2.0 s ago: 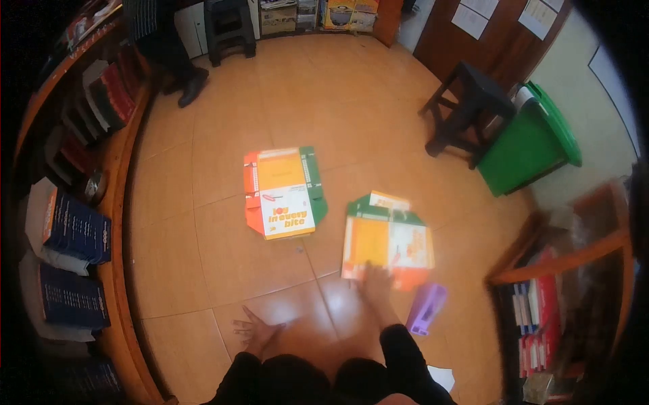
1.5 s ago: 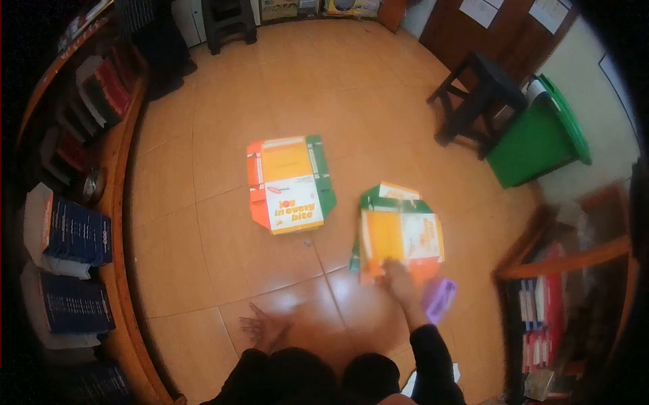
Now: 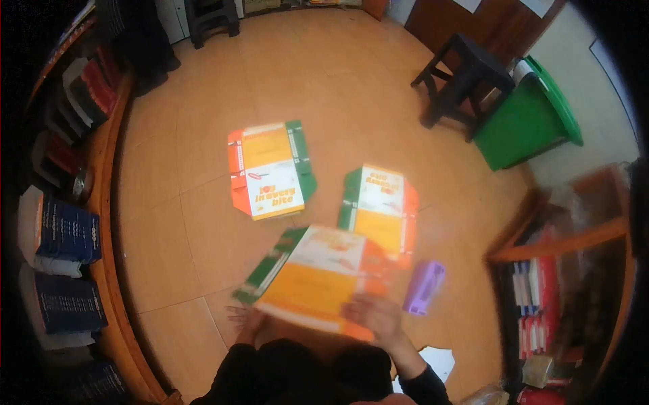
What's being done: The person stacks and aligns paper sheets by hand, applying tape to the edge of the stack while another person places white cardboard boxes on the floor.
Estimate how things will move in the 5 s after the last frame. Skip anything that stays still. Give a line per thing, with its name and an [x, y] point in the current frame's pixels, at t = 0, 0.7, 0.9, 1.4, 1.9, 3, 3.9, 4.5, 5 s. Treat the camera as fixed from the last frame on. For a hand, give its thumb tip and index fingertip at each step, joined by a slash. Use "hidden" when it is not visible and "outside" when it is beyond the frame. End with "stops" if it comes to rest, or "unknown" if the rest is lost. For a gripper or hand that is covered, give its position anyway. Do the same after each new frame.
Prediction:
stack of flat printed cartons: [319, 280] [391, 216] [382, 221] [375, 228] [345, 288] [339, 297] stops
flat carton with white back: [430, 369] [430, 369] [430, 369] [430, 369] [430, 369] [430, 369] [430, 369] [413, 370] [410, 366]
left hand: [269, 307]/[237, 298] [341, 230]/[339, 214] [350, 233]/[340, 215] [348, 249]/[332, 236] [308, 315]/[300, 302] outside outside outside/[242, 404] outside
right hand: [359, 321]/[347, 312] [430, 262]/[428, 250] [408, 261]/[406, 253] [388, 263]/[396, 267] [371, 327]/[373, 321] outside outside [425, 391]/[439, 384] [421, 387]/[434, 385]

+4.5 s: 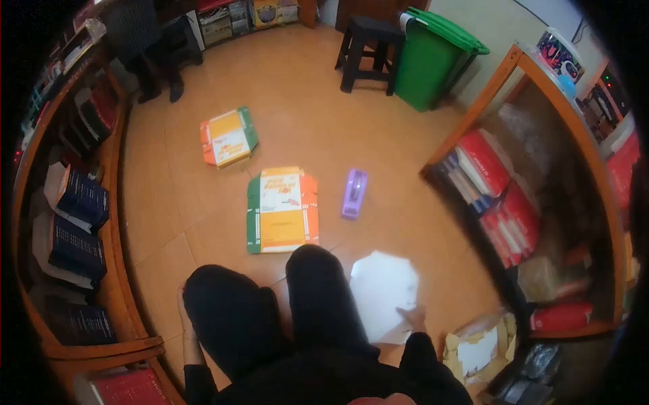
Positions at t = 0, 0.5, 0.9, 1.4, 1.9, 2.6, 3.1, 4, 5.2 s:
stack of flat printed cartons: [282, 210] [282, 210] [282, 210] [282, 210] [282, 210] [282, 210] [282, 210] [282, 210] [269, 253]
flat carton with white back: [384, 297] [377, 291] [376, 289] [386, 241] [280, 193] [282, 207] [277, 211] [266, 213] hidden
left hand: [193, 307]/[199, 305] [202, 329]/[208, 327] [200, 307]/[206, 303] [217, 259]/[217, 251] [249, 214]/[252, 206] [261, 229]/[268, 228] [251, 224]/[237, 223] [229, 228]/[230, 233] [246, 220]/[227, 201]
right hand: [397, 310]/[414, 304] [388, 303]/[407, 303] [389, 299]/[394, 296] [398, 262]/[407, 255] [279, 205]/[285, 200] [238, 189]/[245, 180] [295, 207]/[308, 208] [281, 208]/[284, 207] [291, 292]/[277, 304]

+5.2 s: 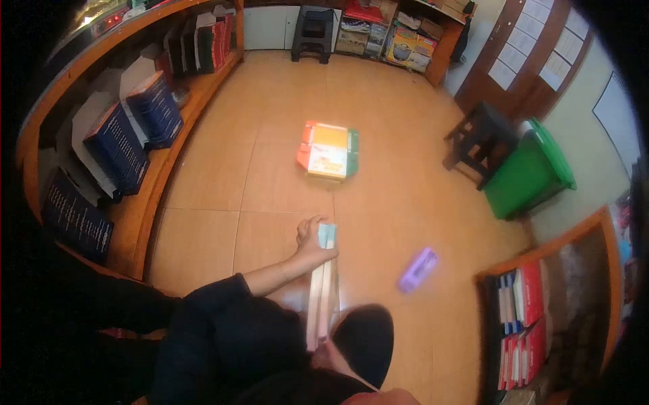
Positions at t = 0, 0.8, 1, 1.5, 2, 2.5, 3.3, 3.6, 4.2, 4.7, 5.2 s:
stack of flat printed cartons: [322, 287] [330, 294] [332, 302] [358, 307] [331, 303] [340, 305] stops
left hand: [333, 251]/[323, 222] [358, 253]/[355, 233] [359, 254]/[359, 239] [383, 263]/[384, 255] [358, 258]/[360, 247] [366, 266]/[366, 253] stops
right hand: [329, 335]/[310, 341] [360, 244]/[343, 240] [362, 252]/[346, 244] [389, 266]/[378, 252] [363, 253]/[362, 245] [373, 263]/[366, 257] [368, 267]/[368, 258] [370, 268]/[369, 260] [368, 270]/[371, 262] [362, 269]/[366, 255] [365, 266]/[369, 254]

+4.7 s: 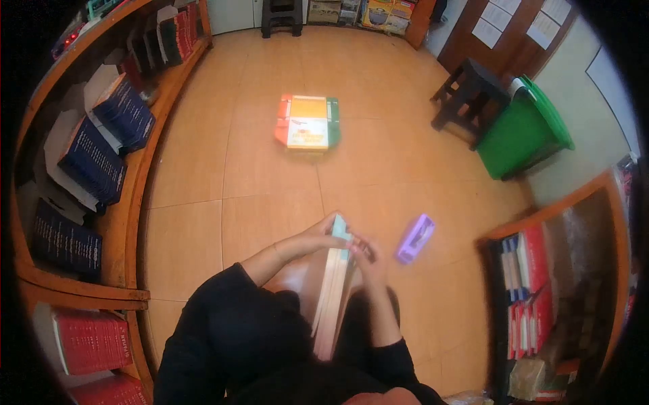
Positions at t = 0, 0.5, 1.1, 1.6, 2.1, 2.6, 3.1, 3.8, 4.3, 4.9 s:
stack of flat printed cartons: [333, 289] [333, 288] [333, 289] [333, 288] [333, 287] [336, 286] [335, 286] [328, 287] [337, 276] [335, 292]
left hand: [350, 245]/[349, 228] [350, 245]/[349, 228] [349, 245]/[348, 228] [349, 245]/[347, 227] [347, 246]/[346, 227] [351, 244]/[347, 226] [351, 244]/[347, 226] [346, 243]/[344, 216] [358, 244]/[362, 218] [350, 246]/[352, 224]
right hand: [350, 249]/[353, 233] [352, 246]/[356, 232] [352, 247]/[353, 233] [354, 248]/[358, 234] [350, 249]/[354, 237] [350, 250]/[353, 236] [351, 251]/[354, 236] [350, 248]/[354, 237] [359, 246]/[363, 243] [360, 249]/[358, 247]

